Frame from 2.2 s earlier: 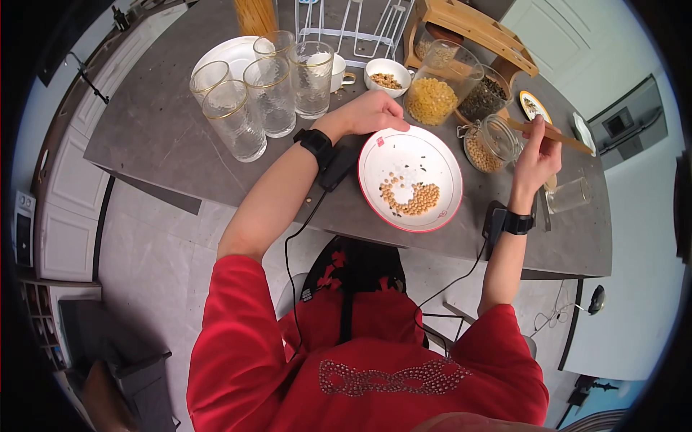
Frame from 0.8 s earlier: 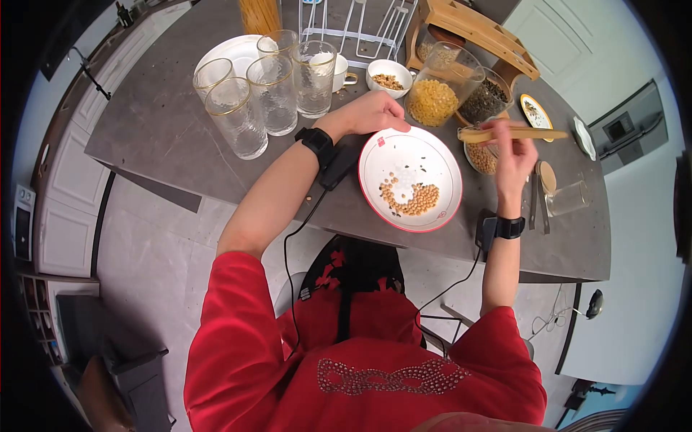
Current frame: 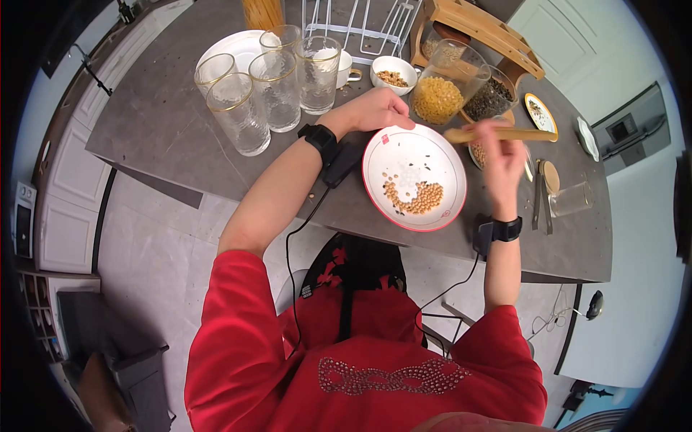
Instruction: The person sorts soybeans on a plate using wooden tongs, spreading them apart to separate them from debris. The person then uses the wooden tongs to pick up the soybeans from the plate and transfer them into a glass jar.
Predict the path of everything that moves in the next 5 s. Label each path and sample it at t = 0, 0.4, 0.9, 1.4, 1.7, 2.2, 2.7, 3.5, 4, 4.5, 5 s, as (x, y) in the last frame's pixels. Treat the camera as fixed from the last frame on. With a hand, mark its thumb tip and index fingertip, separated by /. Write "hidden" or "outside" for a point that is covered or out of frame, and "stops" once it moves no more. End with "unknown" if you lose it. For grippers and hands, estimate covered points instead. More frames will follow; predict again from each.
wooden tongs: (501, 135) (512, 135) (444, 157) (545, 138) (466, 153) (435, 161) (553, 142) (437, 164) (550, 141) (473, 156) (440, 170)
right hand: (480, 130)/(477, 126) (493, 129)/(489, 123) (420, 170)/(418, 161) (536, 121)/(529, 123) (442, 158)/(438, 147) (415, 175)/(410, 165) (541, 124)/(534, 126) (416, 178)/(411, 170) (535, 121)/(527, 124) (445, 162)/(443, 153) (420, 190)/(415, 180)

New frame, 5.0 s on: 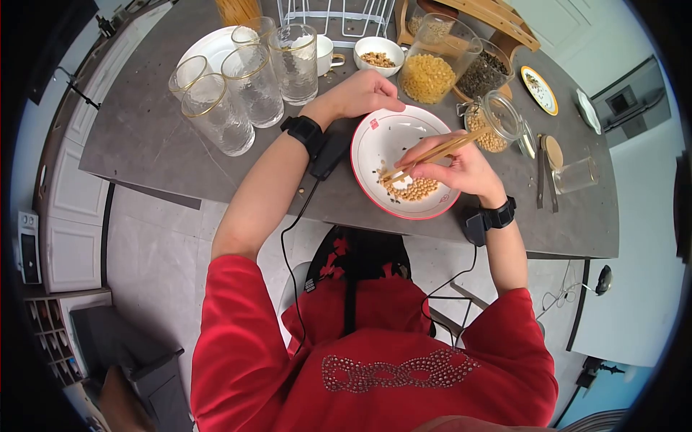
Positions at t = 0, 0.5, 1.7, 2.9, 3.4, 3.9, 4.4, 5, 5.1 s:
wooden tongs: (434, 153) (437, 151) (469, 135) (450, 146) (550, 117) (449, 142) (537, 119) (436, 146) (435, 145)
right hand: (414, 176)/(408, 165) (415, 175)/(410, 165) (443, 145)/(443, 141) (424, 159)/(422, 150) (532, 97)/(523, 99) (423, 153)/(420, 141) (519, 99)/(509, 102) (416, 156)/(412, 142) (412, 162)/(406, 149)

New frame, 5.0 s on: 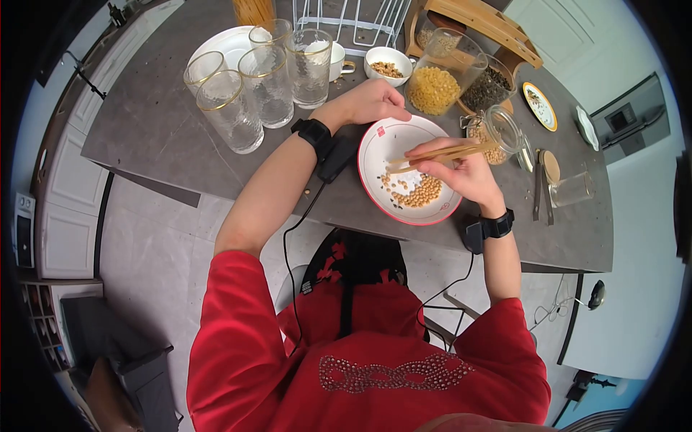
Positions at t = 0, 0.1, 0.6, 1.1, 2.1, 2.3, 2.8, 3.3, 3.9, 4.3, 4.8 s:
wooden tongs: (440, 156) (438, 154) (526, 131) (488, 136) (466, 143) (455, 141) (463, 138) (457, 142) (553, 133) (456, 159) (513, 128)
right hand: (421, 164)/(417, 150) (416, 170)/(411, 157) (501, 114)/(492, 119) (469, 131)/(464, 132) (438, 147)/(438, 138) (430, 150)/(428, 139) (438, 144)/(437, 138) (433, 152)/(431, 148) (545, 119)/(537, 117) (429, 175)/(428, 166) (493, 120)/(487, 119)

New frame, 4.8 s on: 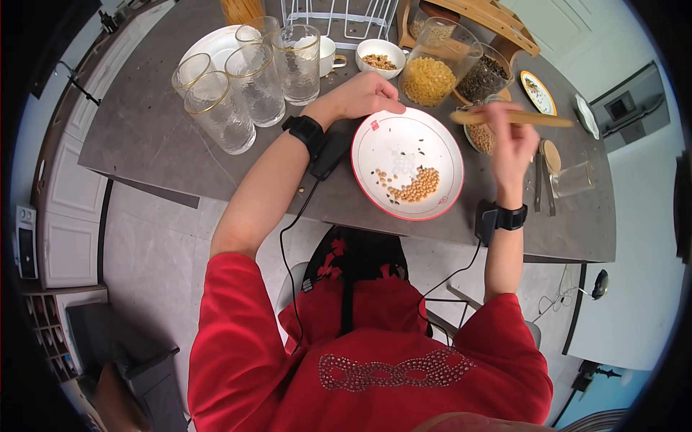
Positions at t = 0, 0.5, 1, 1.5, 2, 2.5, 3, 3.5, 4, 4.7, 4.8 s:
wooden tongs: (511, 118) (468, 137) (454, 141) (442, 155) (435, 148) (547, 118) (452, 144) (519, 117) (478, 135) (539, 116) (551, 118)
right hand: (491, 110)/(484, 109) (442, 145)/(439, 139) (428, 151)/(424, 145) (417, 171)/(412, 155) (412, 167)/(406, 159) (535, 101)/(526, 105) (423, 156)/(420, 147) (498, 104)/(490, 106) (453, 138)/(450, 132) (517, 102)/(508, 104) (537, 101)/(527, 106)

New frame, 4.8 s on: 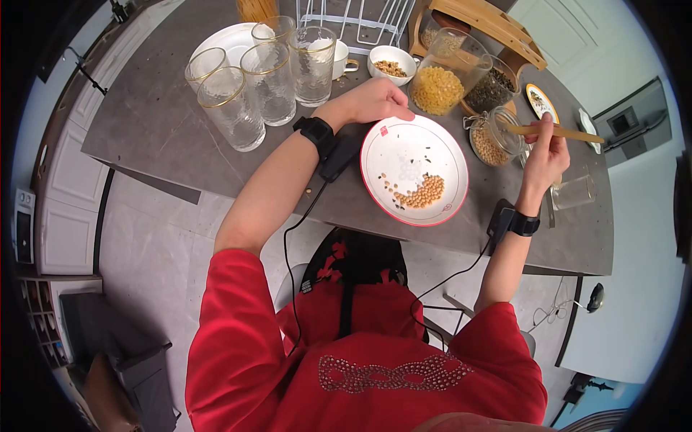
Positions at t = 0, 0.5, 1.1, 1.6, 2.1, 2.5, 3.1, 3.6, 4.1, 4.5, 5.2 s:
wooden tongs: (555, 132) (494, 139) (441, 154) (542, 129) (439, 166) (468, 142) (484, 146) (458, 156) (553, 133) (481, 148) (474, 144)
right hand: (542, 115)/(532, 119) (470, 135)/(464, 134) (417, 165)/(414, 156) (533, 116)/(525, 118) (415, 181)/(411, 170) (441, 147)/(439, 146) (456, 150)/(454, 145) (431, 169)/(430, 164) (540, 115)/(533, 117) (456, 153)/(456, 150) (449, 155)/(447, 152)

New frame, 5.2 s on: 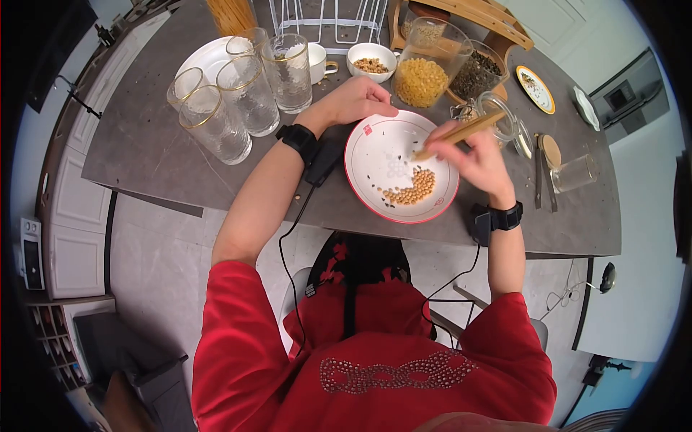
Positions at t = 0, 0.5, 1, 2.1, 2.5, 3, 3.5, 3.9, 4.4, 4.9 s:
wooden tongs: (460, 134) (515, 118) (456, 145) (461, 130) (470, 118) (490, 121) (488, 119) (506, 121) (459, 134) (483, 126)
right hand: (434, 148)/(432, 145) (494, 109)/(488, 112) (430, 161)/(429, 155) (437, 131)/(436, 126) (446, 123)/(445, 120) (470, 118)/(463, 120) (466, 118)/(463, 115) (484, 115)/(477, 118) (435, 143)/(435, 138) (455, 127)/(454, 124)

